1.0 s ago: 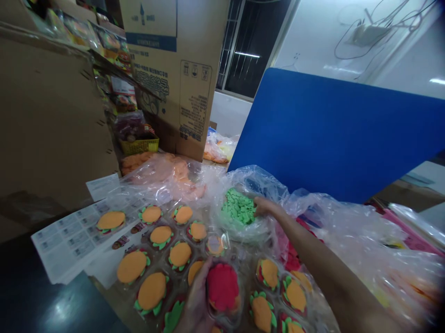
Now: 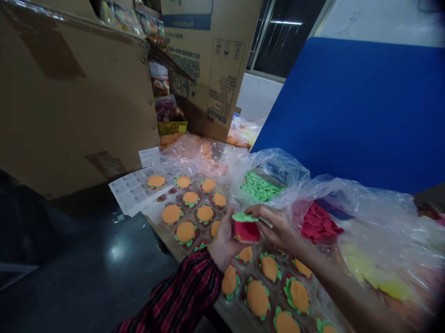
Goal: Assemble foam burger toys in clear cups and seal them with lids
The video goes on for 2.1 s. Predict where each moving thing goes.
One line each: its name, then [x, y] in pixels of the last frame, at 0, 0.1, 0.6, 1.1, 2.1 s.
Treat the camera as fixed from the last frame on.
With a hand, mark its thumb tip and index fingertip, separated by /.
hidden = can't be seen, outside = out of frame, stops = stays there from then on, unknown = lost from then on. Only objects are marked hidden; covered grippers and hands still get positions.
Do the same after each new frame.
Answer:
clear plastic cup with red-topped foam stack: [246, 231] [247, 236] [267, 256] [281, 282] [313, 303]
green foam lettuce: [245, 217] [242, 227] [270, 251] [287, 281] [313, 315]
left hand: [239, 206]/[246, 213] [241, 209]/[247, 217] [258, 225]/[268, 231] [274, 249]/[287, 256] [299, 265]/[319, 279]
right hand: [256, 220]/[253, 220] [257, 235]/[251, 238] [283, 254]/[272, 238] [305, 284]/[296, 267] [351, 326]/[337, 316]

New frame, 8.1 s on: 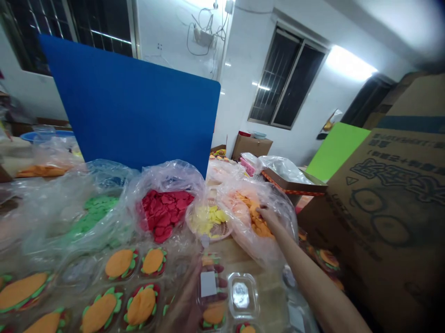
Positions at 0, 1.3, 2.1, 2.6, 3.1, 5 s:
clear plastic cup: [208, 280] [166, 300] [154, 305] [126, 302] [112, 303] outside
orange foam bottom bun: hidden [167, 296] [153, 313] [125, 315] [111, 315] hidden
yellow foam cheese slice: hidden hidden [149, 300] [129, 295] [113, 296] hidden
red foam tomato slice: hidden hidden hidden hidden [176, 204] outside
left hand: [202, 258]/[209, 252] [160, 268]/[176, 264] [145, 273]/[160, 278] [118, 271]/[137, 270] [105, 272]/[121, 276] outside

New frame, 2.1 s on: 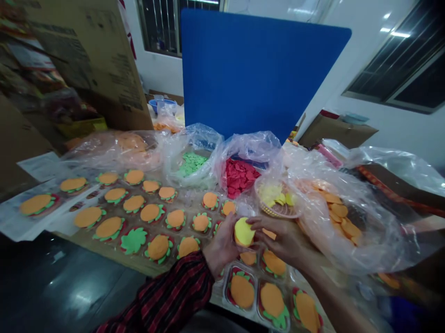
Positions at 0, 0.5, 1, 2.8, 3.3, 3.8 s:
clear plastic cup: [243, 236] [226, 225] [218, 221] [155, 207] [161, 210] [155, 203]
orange foam bottom bun: [243, 240] [225, 232] [217, 228] hidden hidden [155, 211]
yellow foam cheese slice: [244, 231] [226, 222] [218, 218] hidden hidden hidden
red foam tomato slice: hidden hidden [250, 174] [156, 206] [161, 209] [156, 201]
green foam lettuce: hidden hidden hidden [202, 161] [202, 159] [194, 155]
left hand: [235, 213]/[248, 221] [221, 205]/[229, 210] [213, 202]/[220, 209] [146, 192]/[159, 194] [153, 195]/[163, 198] [150, 188]/[157, 191]
right hand: [257, 234]/[249, 232] [244, 195]/[240, 194] [251, 173]/[250, 175] [208, 166]/[206, 167] [202, 159]/[205, 160] [197, 153]/[196, 152]

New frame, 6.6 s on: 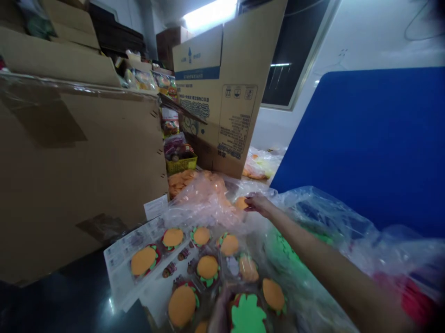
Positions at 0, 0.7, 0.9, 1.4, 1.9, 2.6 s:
clear plastic cup: [248, 316] outside hidden hidden hidden hidden
green foam lettuce: [248, 315] outside hidden hidden hidden hidden
orange foam top bun: [242, 203] outside hidden hidden hidden hidden
left hand: [234, 279]/[250, 283] outside unknown

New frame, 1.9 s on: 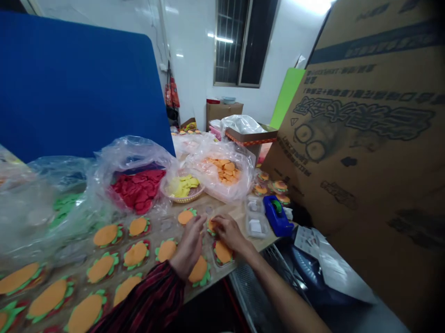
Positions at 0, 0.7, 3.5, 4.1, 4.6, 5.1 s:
clear plastic cup: hidden [257, 211] [161, 245] [141, 243] [137, 237] [131, 246]
orange foam bottom bun: hidden hidden [153, 244] [140, 241] [136, 236] [132, 248]
yellow foam cheese slice: hidden hidden hidden hidden [184, 183] [113, 243]
left hand: [209, 216]/[204, 217] [254, 217]/[249, 216] [156, 222]/[164, 227] [135, 219]/[147, 225] [128, 221]/[136, 225] [120, 227]/[129, 227]
right hand: [219, 227]/[212, 224] [264, 213]/[261, 211] [157, 251]/[154, 254] unknown

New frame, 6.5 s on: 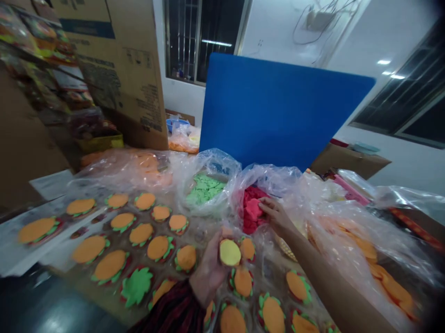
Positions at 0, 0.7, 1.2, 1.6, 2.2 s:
clear plastic cup: [229, 254] [205, 260] [183, 248] [161, 237] [163, 227]
yellow foam cheese slice: [229, 252] hidden hidden [171, 233] [171, 224]
red foam tomato slice: [254, 209] [202, 258] [187, 252] [162, 235] [163, 225]
left hand: [226, 230]/[231, 236] [201, 233]/[206, 239] unknown
right hand: [259, 203]/[256, 207] [201, 252]/[197, 251] [189, 254]/[181, 251] [195, 186]/[197, 185] [195, 182]/[198, 183]

